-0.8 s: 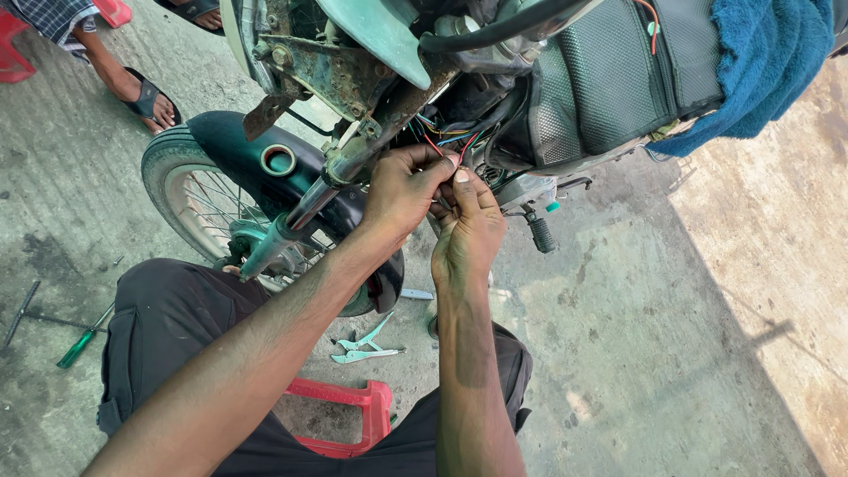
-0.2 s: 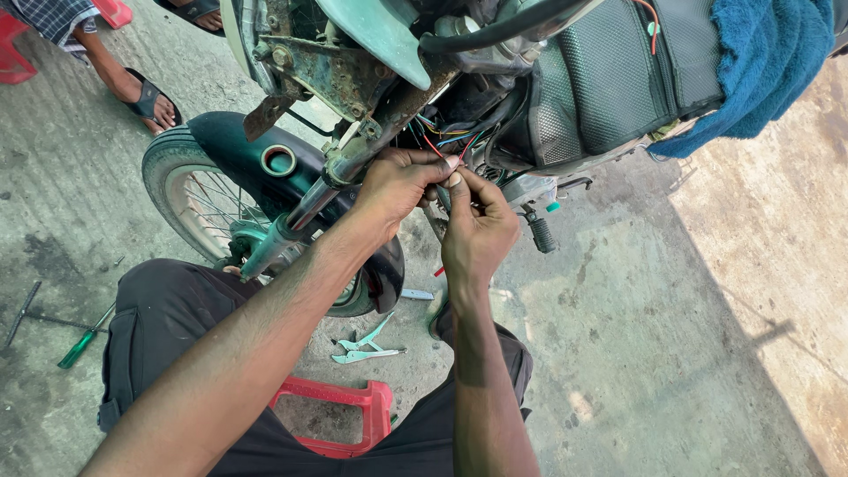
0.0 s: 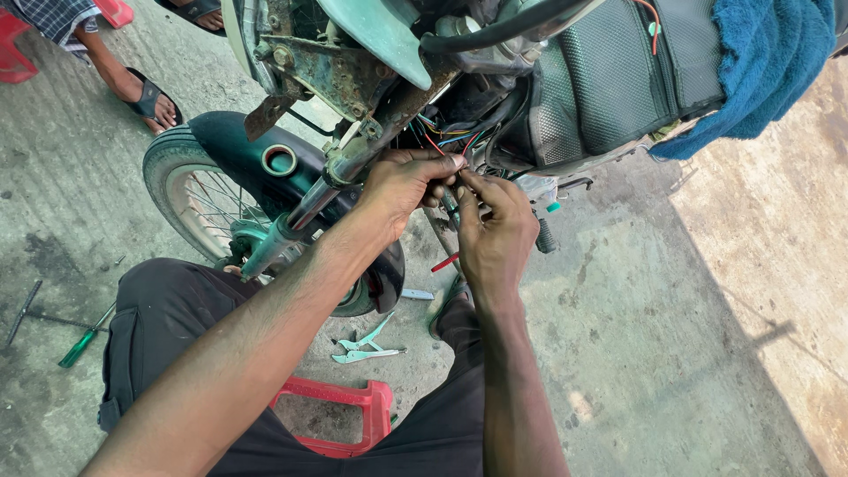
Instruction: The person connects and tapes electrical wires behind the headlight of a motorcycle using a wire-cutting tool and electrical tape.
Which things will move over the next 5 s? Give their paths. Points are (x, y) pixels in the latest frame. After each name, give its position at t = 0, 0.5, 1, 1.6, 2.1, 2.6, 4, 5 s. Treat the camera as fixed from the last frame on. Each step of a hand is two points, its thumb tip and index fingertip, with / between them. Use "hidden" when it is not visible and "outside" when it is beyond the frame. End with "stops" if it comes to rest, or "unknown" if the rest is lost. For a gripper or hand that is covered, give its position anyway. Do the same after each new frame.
right hand: (470, 187)/(474, 168) (466, 175)/(470, 160) (477, 164)/(475, 166) (486, 179)/(484, 177) (463, 167)/(471, 162) (466, 160)/(463, 165) (457, 169)/(465, 164) (472, 167)/(468, 166)

